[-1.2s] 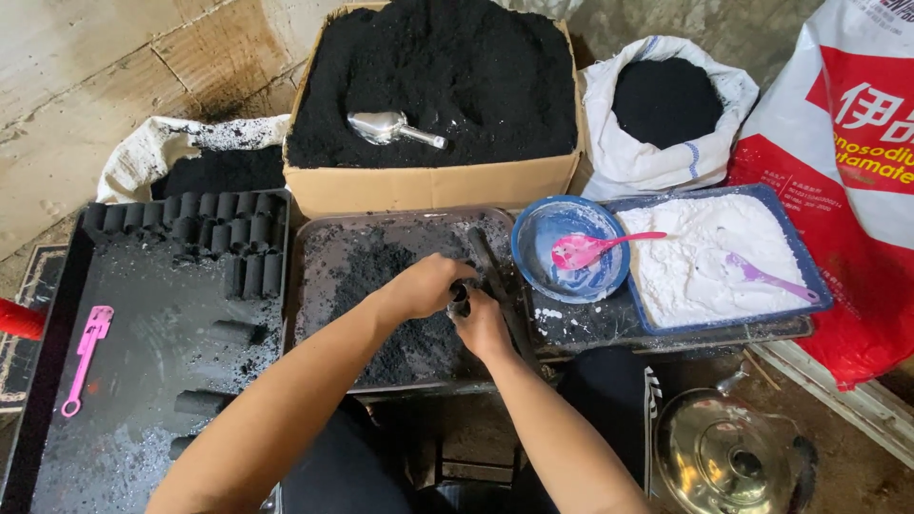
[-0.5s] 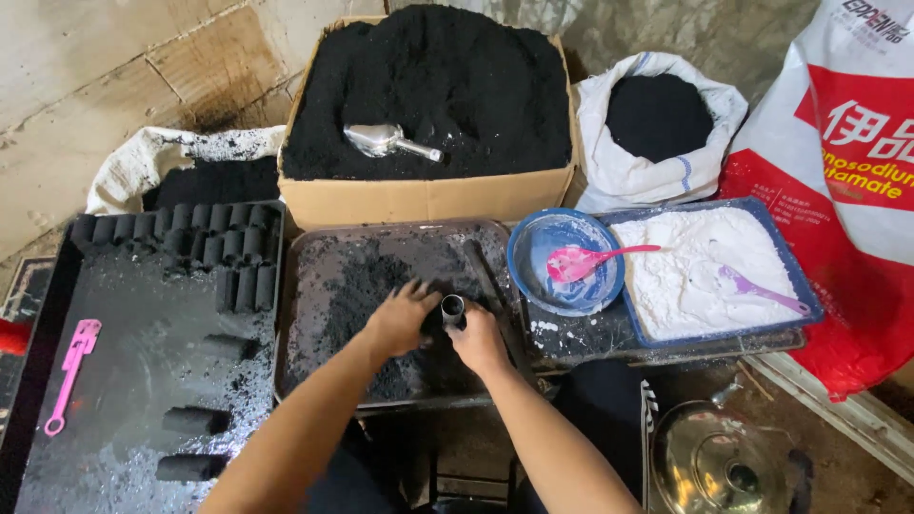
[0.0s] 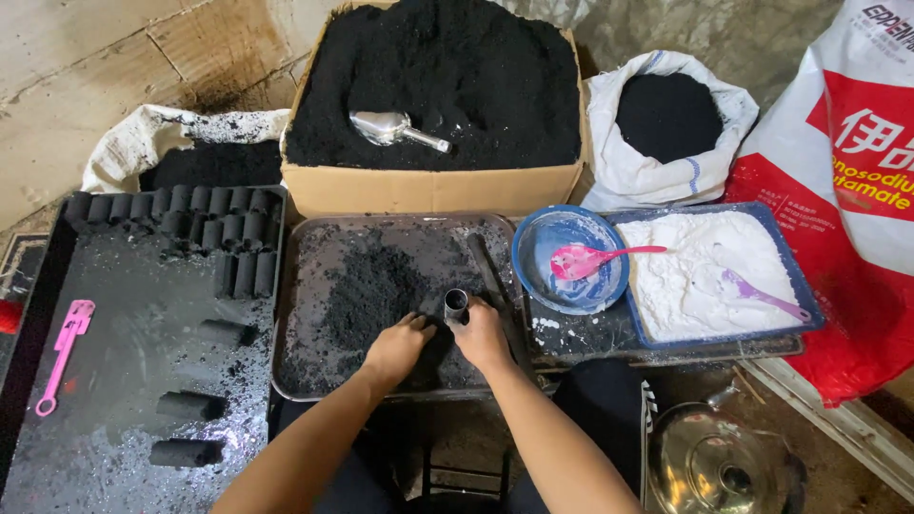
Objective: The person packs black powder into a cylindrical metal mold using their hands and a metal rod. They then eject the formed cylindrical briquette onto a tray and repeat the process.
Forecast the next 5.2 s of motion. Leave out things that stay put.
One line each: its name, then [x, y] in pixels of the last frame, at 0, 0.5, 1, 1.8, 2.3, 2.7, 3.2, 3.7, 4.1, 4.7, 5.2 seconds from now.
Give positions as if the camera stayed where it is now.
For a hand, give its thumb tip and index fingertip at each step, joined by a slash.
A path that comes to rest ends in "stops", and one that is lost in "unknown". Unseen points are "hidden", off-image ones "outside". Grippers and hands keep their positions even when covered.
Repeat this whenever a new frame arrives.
left hand: [420, 342]/[432, 327] [389, 351]/[402, 346] [387, 300]/[396, 301] [435, 287]/[449, 290] [446, 288]/[458, 289] [448, 290]/[463, 287] [451, 289]/[465, 290] [445, 288]/[454, 288] [451, 291]/[459, 289] [442, 291]/[444, 289] [459, 347]/[464, 288]

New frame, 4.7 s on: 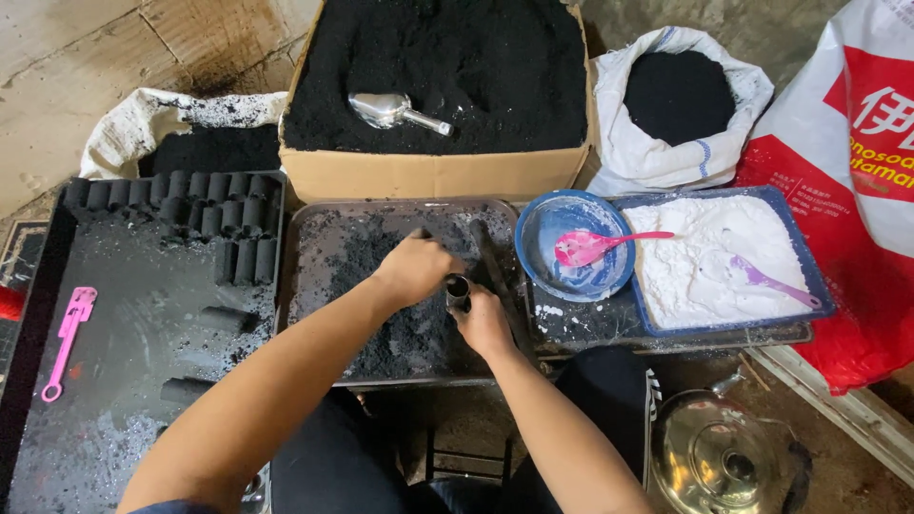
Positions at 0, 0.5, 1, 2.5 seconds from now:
left hand: [442, 277]/[444, 275] [460, 334]/[465, 274] [426, 324]/[436, 316] [373, 321]/[393, 314]

